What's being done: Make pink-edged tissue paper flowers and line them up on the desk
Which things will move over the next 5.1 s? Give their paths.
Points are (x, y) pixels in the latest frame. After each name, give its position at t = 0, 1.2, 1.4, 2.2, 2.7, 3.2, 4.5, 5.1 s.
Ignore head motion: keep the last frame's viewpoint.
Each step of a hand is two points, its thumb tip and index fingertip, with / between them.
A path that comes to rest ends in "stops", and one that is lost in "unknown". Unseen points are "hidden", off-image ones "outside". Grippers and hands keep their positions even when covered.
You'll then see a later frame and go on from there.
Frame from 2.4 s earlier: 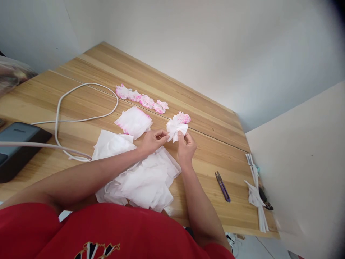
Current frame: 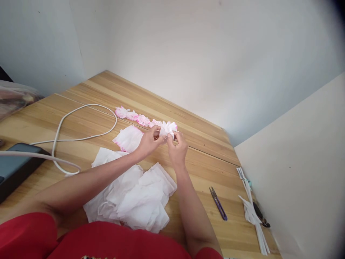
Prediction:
pink-edged white tissue paper flower: (167, 130) (169, 131) (168, 132) (169, 137) (169, 136) (168, 134) (160, 136) (155, 137)
left hand: (166, 136)/(164, 134) (166, 135)/(164, 134) (165, 138)/(164, 139) (167, 135)/(165, 140) (170, 138)/(166, 141) (168, 133)/(165, 141) (160, 136)/(160, 146) (155, 134)/(152, 144)
right hand: (170, 135)/(168, 134) (172, 138)/(169, 138) (168, 138)/(168, 139) (178, 134)/(179, 146) (173, 136)/(174, 144) (171, 138)/(172, 145) (161, 147)/(160, 146) (164, 143)/(160, 145)

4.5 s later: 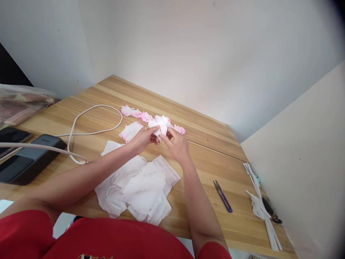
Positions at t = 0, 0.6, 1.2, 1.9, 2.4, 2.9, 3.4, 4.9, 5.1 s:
pink-edged white tissue paper flower: (161, 127) (157, 128) (157, 130) (161, 130) (161, 128) (162, 128) (159, 133) (161, 142) (162, 144)
left hand: (161, 126)/(161, 136) (156, 125)/(154, 134) (156, 128)/(155, 138) (150, 122)/(154, 134) (156, 130)/(154, 137) (160, 132)/(160, 131) (157, 129)/(155, 134) (161, 139)/(158, 144) (164, 145)/(159, 145)
right hand: (162, 136)/(162, 136) (165, 132)/(162, 135) (168, 130)/(166, 135) (165, 132)/(168, 139) (160, 135)/(165, 129) (168, 130)/(169, 139) (169, 130)/(166, 136) (165, 147)/(165, 153) (165, 148)/(167, 156)

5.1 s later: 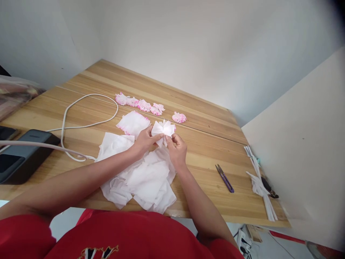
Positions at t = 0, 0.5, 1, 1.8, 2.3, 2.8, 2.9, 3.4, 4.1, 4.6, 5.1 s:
left hand: (166, 134)/(161, 134) (161, 131)/(157, 132) (160, 130)/(157, 132) (165, 134)/(161, 134) (168, 129)/(163, 132) (165, 133)/(165, 135) (166, 133)/(166, 134) (167, 136)/(164, 136) (161, 129)/(158, 135) (166, 132)/(162, 134) (161, 126)/(160, 129)
right hand: (167, 136)/(170, 144) (164, 138)/(164, 136) (163, 139)/(163, 137) (180, 133)/(171, 139) (174, 134)/(171, 138) (177, 132)/(173, 140) (175, 133)/(172, 140) (170, 139)/(164, 138) (175, 134)/(171, 138) (170, 136)/(170, 144) (167, 137)/(166, 138)

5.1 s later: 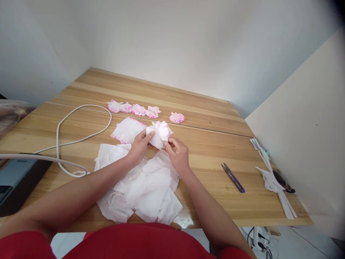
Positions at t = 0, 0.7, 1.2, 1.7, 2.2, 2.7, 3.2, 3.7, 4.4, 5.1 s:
pink-edged white tissue paper flower: (160, 134) (160, 137) (165, 136) (161, 136) (163, 137) (163, 138) (163, 137) (164, 140) (161, 136) (161, 137)
left hand: (156, 131)/(156, 135) (159, 136)/(156, 136) (163, 139)/(161, 140) (157, 135)/(156, 139) (161, 137)/(158, 140) (158, 135)/(158, 140) (159, 136)/(157, 142) (160, 139)/(158, 145) (156, 133)/(155, 138) (159, 138)/(156, 140)
right hand: (165, 143)/(164, 144) (168, 140)/(166, 139) (163, 145)/(156, 145) (170, 142)/(166, 138) (169, 139)/(177, 128) (174, 140)/(175, 135) (165, 144)/(159, 142) (167, 140)/(167, 146) (167, 143)/(163, 140) (173, 139)/(170, 137)

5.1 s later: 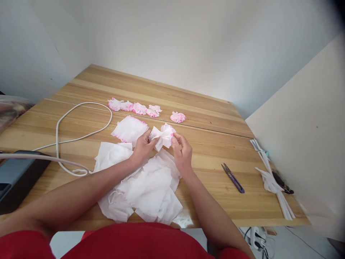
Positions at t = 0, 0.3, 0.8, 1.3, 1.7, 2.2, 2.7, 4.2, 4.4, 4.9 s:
left hand: (161, 137)/(157, 139) (161, 138)/(155, 143) (155, 131)/(153, 138) (165, 137)/(161, 135) (161, 136)/(161, 142) (158, 137)/(152, 136) (160, 141)/(155, 141) (155, 138)/(151, 140) (154, 138)/(151, 140) (158, 139)/(152, 140)
right hand: (174, 138)/(171, 136) (166, 142)/(168, 151) (166, 141)/(165, 139) (168, 141)/(170, 133) (166, 146)/(159, 140) (179, 139)/(174, 134) (170, 141)/(168, 140) (177, 140)/(175, 137) (174, 140)/(173, 138) (168, 142)/(168, 144)

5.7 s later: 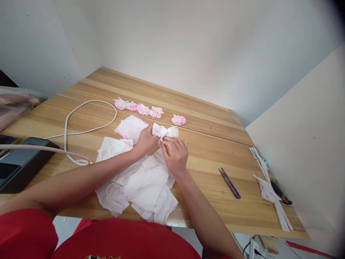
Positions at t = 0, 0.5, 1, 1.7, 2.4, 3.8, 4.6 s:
pink-edged white tissue paper flower: (165, 132) (162, 131) (162, 134) (162, 132) (161, 136) (161, 138) (162, 139)
left hand: (158, 137)/(159, 133) (164, 134)/(157, 133) (161, 134)/(157, 134) (163, 133)/(158, 136) (162, 135)/(158, 138) (157, 130)/(157, 139) (162, 137)/(158, 138)
right hand: (164, 143)/(161, 145) (163, 145)/(159, 143) (172, 137)/(173, 135) (162, 143)/(159, 143) (171, 139)/(169, 139) (173, 138)/(172, 134) (171, 138)/(169, 140)

